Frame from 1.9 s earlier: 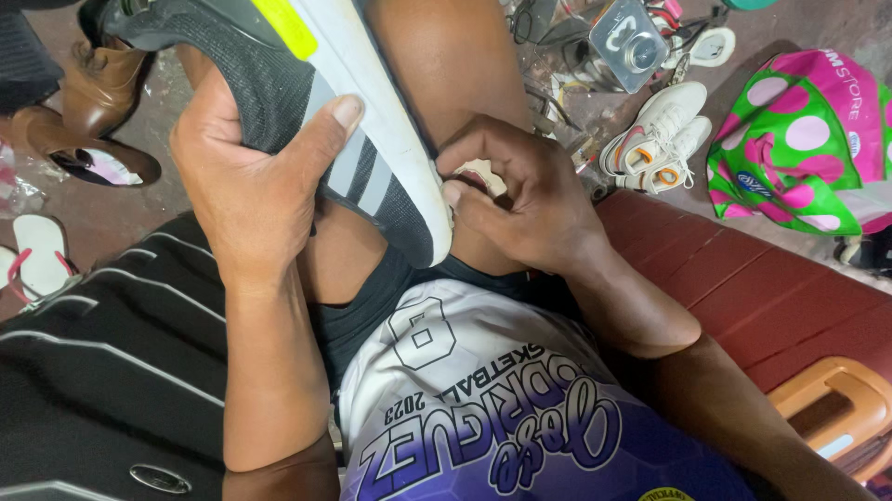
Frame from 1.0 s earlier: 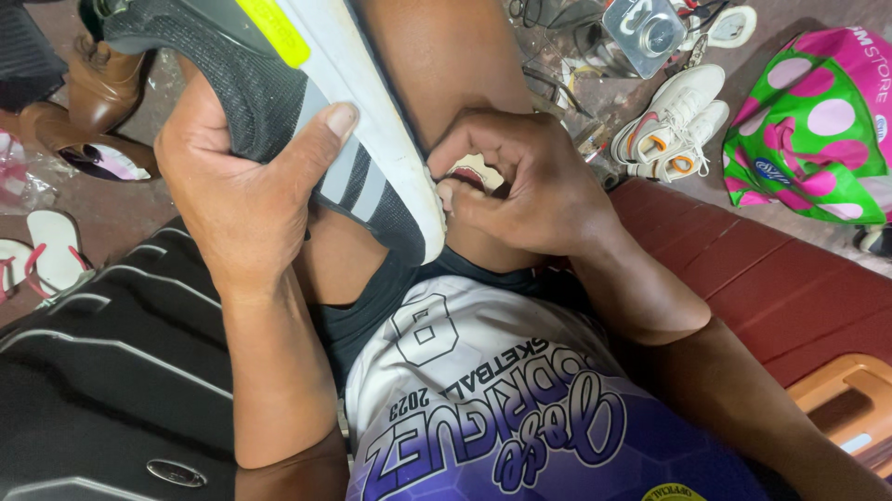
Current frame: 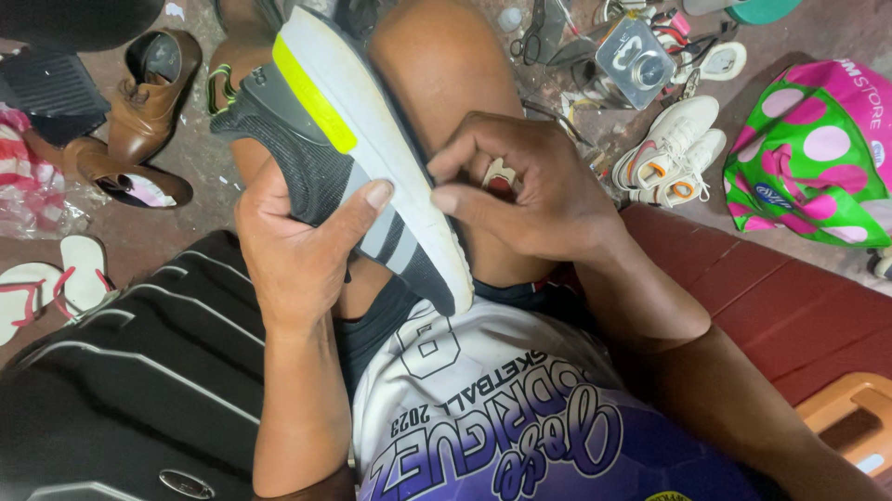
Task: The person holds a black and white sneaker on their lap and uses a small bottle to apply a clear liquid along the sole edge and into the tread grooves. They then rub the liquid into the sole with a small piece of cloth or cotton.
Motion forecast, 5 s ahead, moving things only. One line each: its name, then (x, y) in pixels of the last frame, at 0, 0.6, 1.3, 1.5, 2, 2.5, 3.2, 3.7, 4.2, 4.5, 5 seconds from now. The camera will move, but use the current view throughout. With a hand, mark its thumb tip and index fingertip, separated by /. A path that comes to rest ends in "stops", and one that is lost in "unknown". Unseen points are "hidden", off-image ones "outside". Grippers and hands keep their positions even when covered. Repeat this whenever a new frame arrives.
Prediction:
small folded cream and red scrap of cloth or sandpaper: (499, 178) (497, 174) (500, 173) (495, 169) (506, 176) (508, 185) (511, 197) (511, 191) (512, 194) (525, 199) (577, 235)
left hand: (382, 187)/(357, 154) (394, 188)/(372, 159) (396, 189)/(373, 157) (399, 191)/(375, 159) (397, 193)/(374, 159) (397, 195)/(374, 163) (393, 192)/(372, 163) (388, 193)/(364, 167) (383, 189)/(362, 168) (349, 179)/(325, 137) (284, 121)/(264, 70)
right hand: (442, 196)/(447, 178) (444, 184)/(452, 170) (443, 180)/(456, 175) (433, 162)/(442, 154) (450, 174)/(453, 165) (445, 158)/(450, 164) (456, 211)/(465, 192) (460, 198)/(462, 187) (454, 223)/(456, 190) (462, 223)/(445, 189) (506, 255)/(494, 203)

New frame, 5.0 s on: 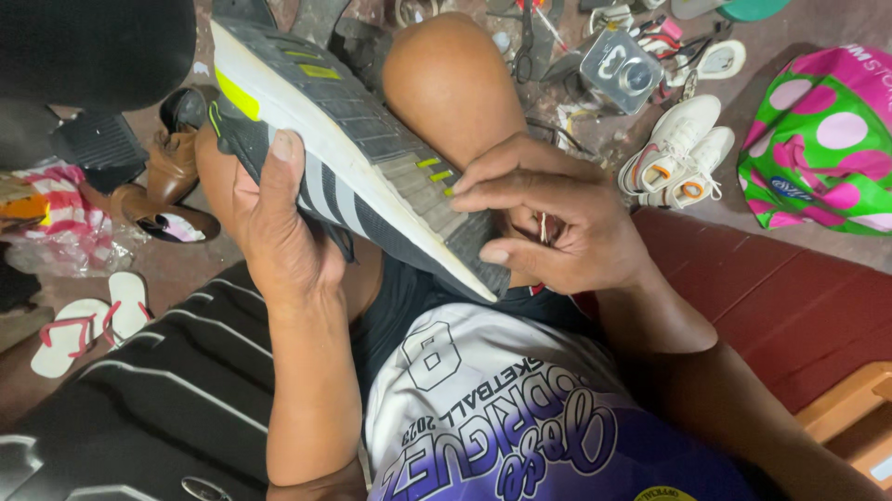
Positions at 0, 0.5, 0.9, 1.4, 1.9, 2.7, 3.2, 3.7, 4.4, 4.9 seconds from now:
small folded cream and red scrap of cloth or sandpaper: (545, 227) (555, 220) (550, 205) (566, 219) (567, 222) hidden hidden (469, 235) (466, 230) (576, 160)
left hand: (280, 143)/(265, 102) (285, 129)/(271, 90) (282, 129)/(266, 91) (289, 131)/(264, 90) (264, 152)/(233, 115) (395, 466)/(390, 361) (377, 312)/(339, 273) (366, 313)/(336, 267) (372, 309)/(342, 262) (403, 351)/(386, 311)
right hand: (484, 250)/(465, 202) (495, 230)/(482, 193) (489, 225)/(475, 185) (501, 237)/(477, 193) (511, 243)/(488, 197) (452, 165)/(402, 131) (424, 276)/(396, 225) (427, 270)/(405, 217) (430, 265)/(383, 192) (528, 160)/(530, 122)

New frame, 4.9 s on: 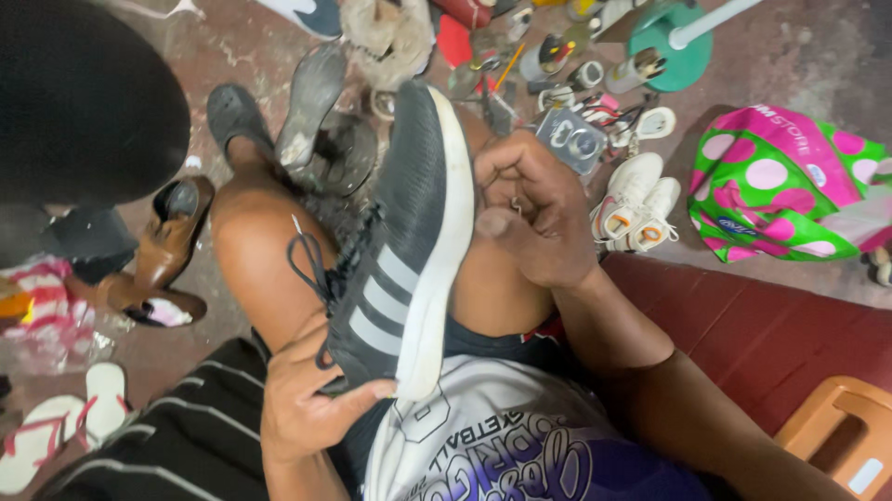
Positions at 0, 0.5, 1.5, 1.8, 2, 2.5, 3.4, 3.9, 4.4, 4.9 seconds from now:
small folded cream and red scrap of cloth or sandpaper: (517, 207) hidden hidden hidden (556, 201) (560, 182) (555, 190) (560, 180) (525, 175) (524, 177)
left hand: (394, 388)/(376, 353) (404, 365)/(394, 328) (401, 358)/(396, 332) (398, 351)/(395, 328) (396, 348)/(390, 325) (388, 342)/(380, 322) (389, 347)/(377, 324) (388, 357)/(374, 336) (379, 356)/(377, 326) (368, 356)/(369, 332)
right hand: (478, 211)/(478, 181) (490, 202)/(488, 189) (501, 180)/(493, 194) (500, 197)/(497, 202) (511, 202)/(514, 194) (510, 195)/(502, 180) (506, 213)/(476, 140) (527, 213)/(468, 137) (492, 198)/(441, 145) (476, 201)/(436, 140)

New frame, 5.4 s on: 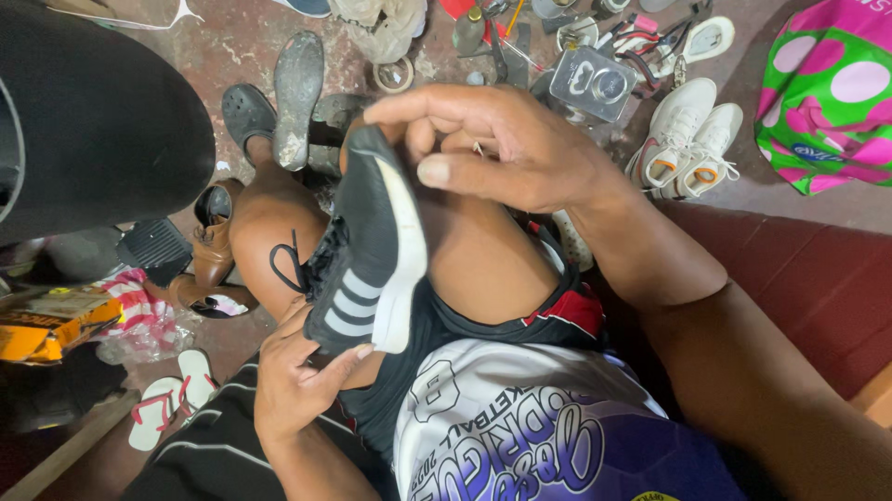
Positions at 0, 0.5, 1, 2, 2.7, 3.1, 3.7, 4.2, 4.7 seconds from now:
small translucent glue bottle with nozzle: (475, 79) (475, 79) (475, 79) (473, 37) (506, 49) (493, 52) (486, 47) (499, 28) (500, 111)
left hand: (365, 350)/(355, 322) (309, 374)/(298, 341) (310, 348)/(288, 306) (277, 328)/(233, 292) (284, 319)/(235, 274) (284, 317)/(238, 277) (285, 315)/(243, 279) (282, 312)/(246, 277) (285, 314)/(239, 274)
right hand: (430, 171)/(381, 118) (490, 159)/(485, 166) (479, 82)/(499, 41) (458, 42)/(465, 17) (498, 32)/(482, 26) (494, 40)/(467, 37) (478, 30)/(459, 35) (497, 27)/outside (441, 150)/(459, 122)

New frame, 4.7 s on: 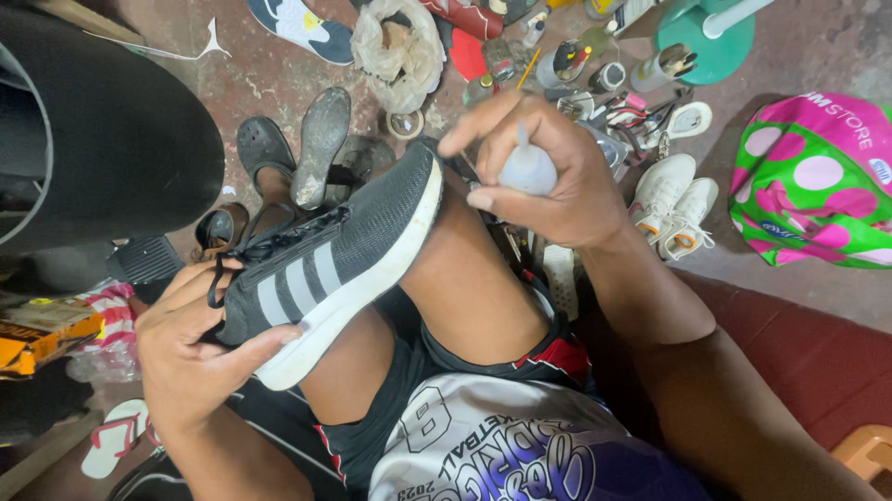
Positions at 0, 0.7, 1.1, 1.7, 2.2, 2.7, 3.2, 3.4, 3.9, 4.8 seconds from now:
small translucent glue bottle with nozzle: (527, 168) (496, 179) (490, 178) (490, 209) (447, 238) (405, 264) (396, 274) (389, 275) stops
left hand: (294, 335)/(256, 292) (292, 330)/(260, 293) (289, 328)/(255, 291) (274, 335)/(312, 280) (276, 285)/(314, 243) (230, 270)/(275, 227) (230, 272)/(273, 236) (233, 274)/(273, 240) (237, 277)/(272, 249) (237, 275)/(265, 265)
right hand: (471, 196)/(492, 173) (460, 221)/(456, 196) (452, 217)/(452, 189) (469, 225)/(476, 187) (446, 252)/(440, 207) (402, 282)/(419, 235) (389, 294)/(410, 248) (383, 298)/(404, 249) (386, 300)/(398, 254) (385, 294)/(393, 247)

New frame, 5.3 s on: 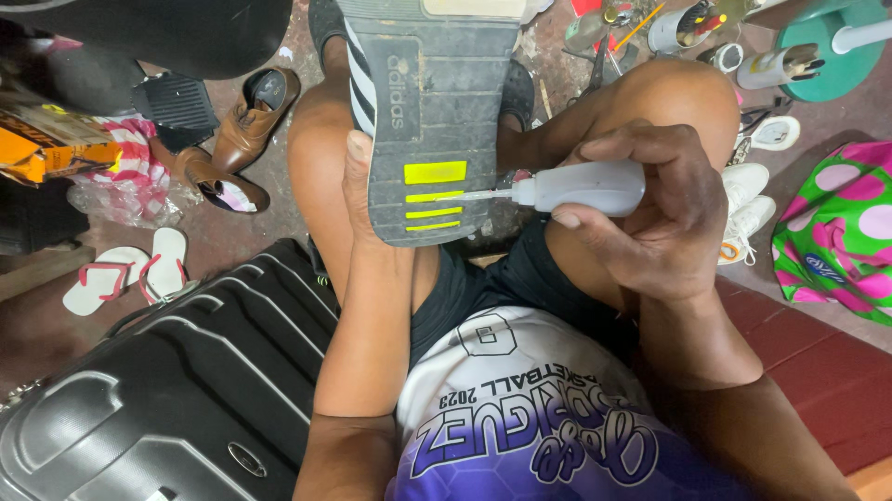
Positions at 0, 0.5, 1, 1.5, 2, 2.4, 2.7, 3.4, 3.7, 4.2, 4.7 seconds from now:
small translucent glue bottle with nozzle: (583, 189) (617, 158) (531, 155) (531, 157) (529, 167) (531, 159) (567, 181) (562, 202) (562, 203) (565, 206) (582, 198)
left hand: (361, 136)/(403, 105) (355, 131)/(395, 91) (385, 153)/(388, 72) (407, 160)/(407, 92) (384, 158)/(384, 76) (397, 162)/(392, 74) (377, 150)/(407, 90) (369, 164)/(405, 98) (373, 164)/(408, 99) (370, 157)/(409, 93) (387, 169)/(419, 108)
right hand: (559, 213)/(610, 159) (587, 190)/(622, 133) (478, 194)/(513, 108) (489, 191)/(501, 127) (478, 203)/(502, 132) (467, 196)/(505, 130) (557, 197)/(577, 141) (540, 233)/(586, 173) (537, 230)/(585, 177) (536, 237)/(588, 173) (564, 220)/(605, 178)

